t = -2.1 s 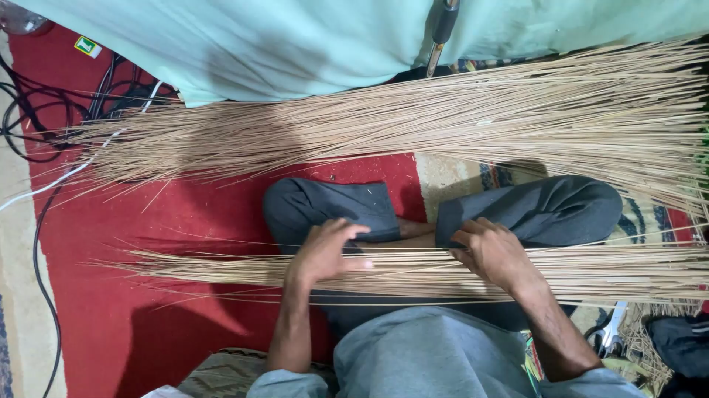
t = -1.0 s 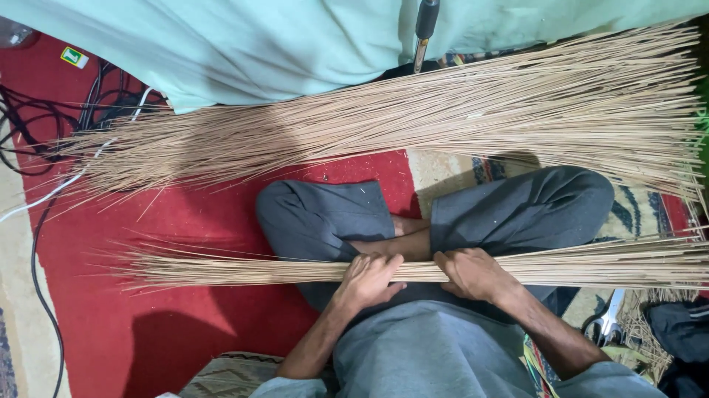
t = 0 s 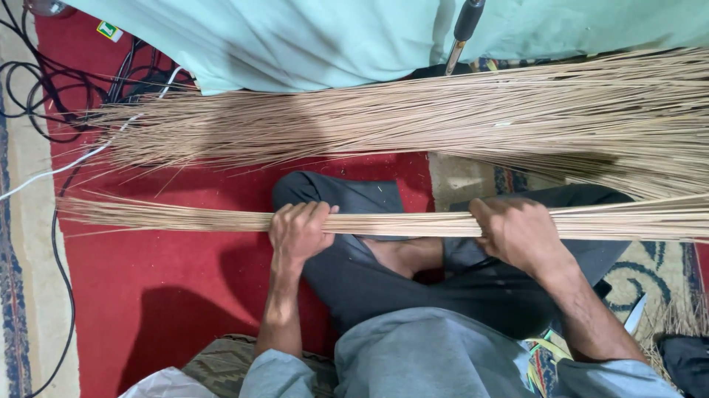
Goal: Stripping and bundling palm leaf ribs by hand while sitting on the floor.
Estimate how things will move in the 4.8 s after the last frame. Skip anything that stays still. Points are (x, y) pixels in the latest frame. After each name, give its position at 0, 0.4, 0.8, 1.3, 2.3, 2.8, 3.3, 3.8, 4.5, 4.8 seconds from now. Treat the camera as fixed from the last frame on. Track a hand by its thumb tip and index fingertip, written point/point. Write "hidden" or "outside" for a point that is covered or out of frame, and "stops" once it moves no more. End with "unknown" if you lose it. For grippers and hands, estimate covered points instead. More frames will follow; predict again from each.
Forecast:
small bundle of palm ribs: (404, 224) (380, 224) (362, 220) (341, 224) (306, 203) (267, 209) (254, 214) (243, 209) (243, 218) (236, 214)
left hand: (333, 209)/(321, 217) (373, 214)/(370, 217) (341, 209)/(335, 215) (371, 207)/(372, 211) (328, 181)/(340, 201) (277, 187)/(282, 206) (292, 195)/(293, 211) (291, 188)/(290, 206) (308, 203)/(304, 221) (315, 197)/(308, 213)
right hand: (478, 237)/(483, 215) (459, 234)/(459, 207) (482, 206)/(489, 198) (428, 207)/(442, 201) (438, 198)/(442, 195) (606, 183)/(617, 140) (598, 160)/(562, 133) (671, 173)/(604, 146) (583, 182)/(540, 163) (602, 186)/(538, 158)

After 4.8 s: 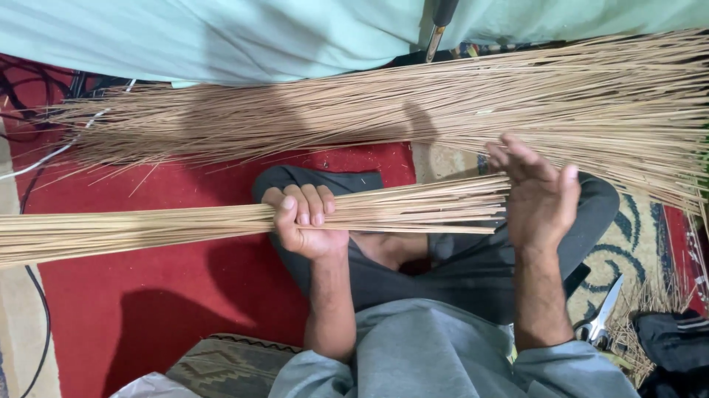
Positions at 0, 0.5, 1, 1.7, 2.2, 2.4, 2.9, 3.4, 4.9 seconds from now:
small bundle of palm ribs: (205, 222) (200, 247) (202, 219) (242, 221) (285, 195) (301, 207) (346, 225) (408, 222) (417, 244)
left hand: (290, 198)/(283, 216) (320, 218)/(312, 231) (360, 190)/(352, 202) (433, 243)/(419, 219) (338, 178)/(338, 179) (356, 180)/(348, 194) (375, 214)/(375, 210) (370, 221)/(366, 215) (389, 254)/(393, 226)
right hand: (579, 171)/(515, 144) (519, 174)/(472, 162) (436, 224)/(467, 151) (465, 201)/(477, 206) (504, 189)/(511, 187) (517, 186)/(517, 188) (445, 223)/(442, 205) (456, 219)/(451, 206) (435, 261)/(425, 226)

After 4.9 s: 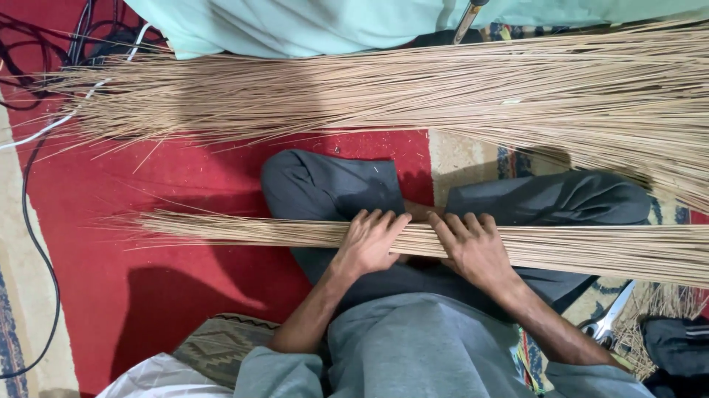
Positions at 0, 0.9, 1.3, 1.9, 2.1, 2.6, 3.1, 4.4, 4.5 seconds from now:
single thin palm rib: hidden hidden hidden hidden hidden hidden (424, 68) (462, 198) (453, 197)
left hand: (399, 250)/(405, 221) (397, 253)/(403, 224) (401, 260)/(408, 225) (390, 117)/(390, 113) (376, 110)/(376, 102) (373, 105)/(375, 101) (357, 86)/(357, 77) (310, 213)/(314, 186) (340, 214)/(347, 196)
right hand: (445, 259)/(439, 224) (438, 254)/(425, 223) (436, 258)/(420, 217) (459, 109)/(459, 102) (452, 98)/(448, 89) (476, 89)/(473, 85) (486, 62)/(487, 57) (383, 207)/(373, 198) (374, 215)/(358, 204)

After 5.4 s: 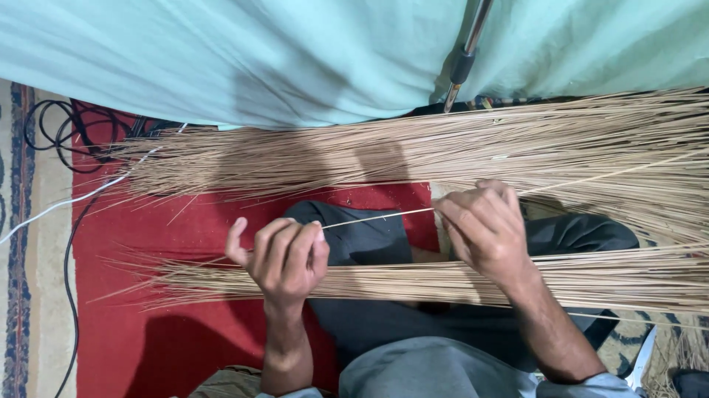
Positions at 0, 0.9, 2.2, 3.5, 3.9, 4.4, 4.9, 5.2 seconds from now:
single thin palm rib: (427, 210) (387, 221) (316, 232) (350, 224) (361, 222) (383, 215) (406, 221) (429, 235)
left hand: (318, 230)/(318, 223) (398, 221)/(400, 212) (410, 222)/(410, 217) (372, 221)/(379, 217) (367, 224)/(369, 219) (378, 220)/(378, 213) (382, 227)/(383, 217) (380, 234)/(387, 232)
right hand: (442, 211)/(439, 207) (433, 218)/(426, 216) (435, 220)/(428, 217) (489, 212)/(488, 205) (523, 210)/(515, 206) (506, 215)/(500, 210) (495, 226)/(489, 221) (482, 240)/(477, 236)

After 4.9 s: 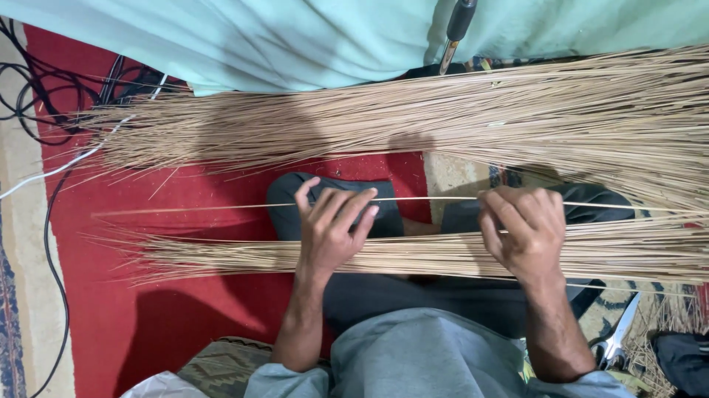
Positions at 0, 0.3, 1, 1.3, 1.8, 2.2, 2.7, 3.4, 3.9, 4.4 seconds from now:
single thin palm rib: (399, 199) (423, 212) (425, 238) hidden hidden hidden hidden hidden hidden hidden
single thin palm rib: hidden hidden hidden hidden hidden hidden hidden (456, 158) (437, 203) (412, 194)
left hand: (373, 206)/(375, 195) (372, 212)/(379, 210) (335, 252)/(337, 252) (338, 258)/(340, 252) (358, 151)/(361, 146) (355, 143)/(357, 135) (343, 132)/(341, 123) (255, 169)/(262, 164) (285, 213)/(281, 193) (262, 213)/(272, 200)
right hand: (491, 201)/(485, 196) (478, 216)/(472, 212) (443, 246)/(445, 245) (440, 252)/(442, 251) (442, 138)/(444, 133) (421, 135)/(419, 123) (434, 122)/(433, 118) (546, 153)/(536, 143) (390, 215)/(383, 211) (411, 196)/(407, 192)

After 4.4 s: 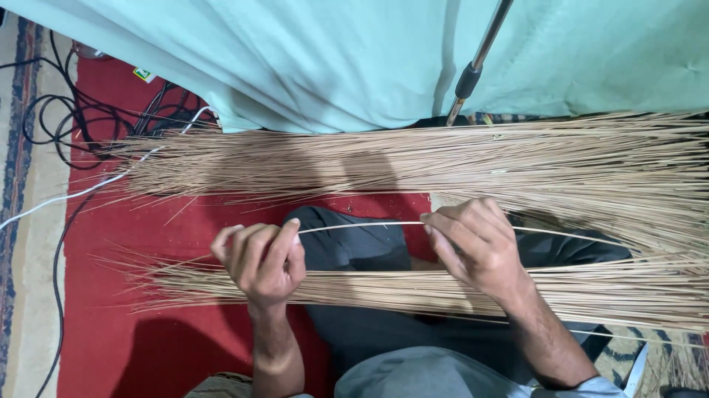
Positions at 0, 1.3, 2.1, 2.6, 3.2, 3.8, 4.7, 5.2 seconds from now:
single thin palm rib: (432, 223) (408, 219) (374, 236) (339, 232) (311, 233) (299, 230) (392, 215) (400, 223)
left hand: (289, 235)/(298, 223) (347, 228)/(345, 212) (405, 234)/(410, 228) (401, 227)/(411, 220) (423, 228)/(423, 220) (364, 220)/(367, 221) (384, 222)/(385, 211) (382, 223)/(384, 211)
right hand: (431, 226)/(427, 222) (458, 220)/(454, 217) (432, 232)/(423, 231) (437, 228)/(430, 226) (439, 229)/(432, 227) (495, 213)/(495, 209) (496, 217)/(490, 213) (474, 230)/(471, 220)

